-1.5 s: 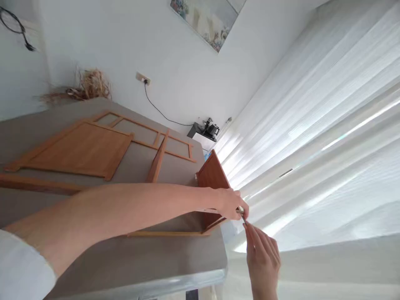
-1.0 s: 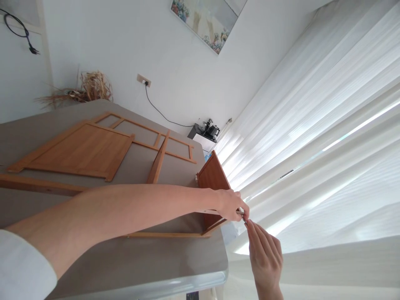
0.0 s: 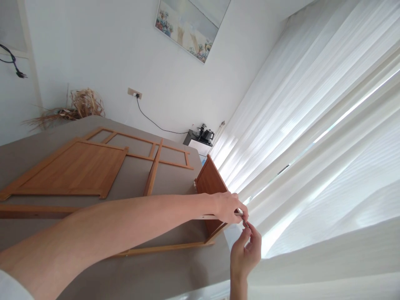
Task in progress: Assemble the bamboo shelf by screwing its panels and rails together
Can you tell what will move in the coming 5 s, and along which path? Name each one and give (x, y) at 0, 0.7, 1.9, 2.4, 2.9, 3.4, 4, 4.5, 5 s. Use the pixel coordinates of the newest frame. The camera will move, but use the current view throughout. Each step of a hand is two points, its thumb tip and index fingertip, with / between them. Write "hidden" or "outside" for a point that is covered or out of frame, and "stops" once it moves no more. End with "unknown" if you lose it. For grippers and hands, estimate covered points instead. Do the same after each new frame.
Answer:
right hand: (248, 230)/(248, 223) (242, 231)/(243, 227) (239, 231)/(242, 226) (239, 231)/(241, 227) (240, 232)/(241, 227) (243, 228)/(244, 222) (245, 233)/(243, 226) stops

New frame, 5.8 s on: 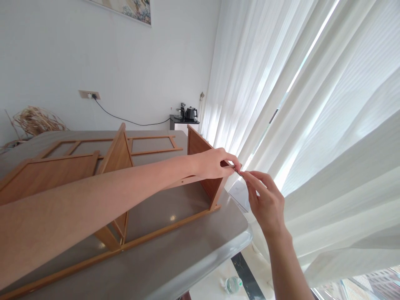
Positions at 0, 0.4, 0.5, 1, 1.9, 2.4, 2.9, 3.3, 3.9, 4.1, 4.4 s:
right hand: (249, 182)/(241, 173) (240, 183)/(237, 179) (238, 184)/(236, 180) (238, 185)/(238, 184) (243, 183)/(240, 179) (237, 184)/(237, 185) (240, 184)/(238, 183) (246, 183)/(242, 180) (236, 183)/(237, 185) stops

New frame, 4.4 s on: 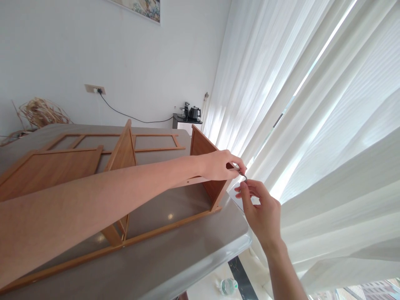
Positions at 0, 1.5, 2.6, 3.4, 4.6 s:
right hand: (242, 186)/(243, 187) (242, 186)/(242, 188) (254, 187)/(247, 183) (246, 187)/(243, 187) (245, 187)/(243, 188)

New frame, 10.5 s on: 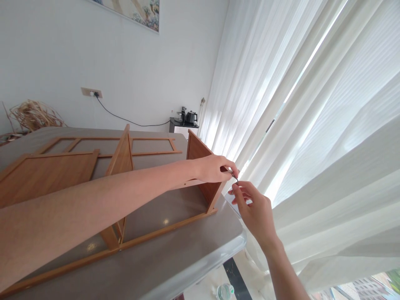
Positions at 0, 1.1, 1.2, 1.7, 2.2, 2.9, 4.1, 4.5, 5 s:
left hand: (230, 178)/(237, 180) (231, 177)/(240, 177) (232, 177)/(241, 176) stops
right hand: (234, 187)/(233, 190) (237, 188)/(236, 187) (238, 189)/(237, 187) (249, 189)/(241, 183) (250, 189)/(241, 182) (235, 189)/(235, 191) (234, 187)/(233, 192) (233, 187)/(233, 190) (236, 188)/(234, 188)

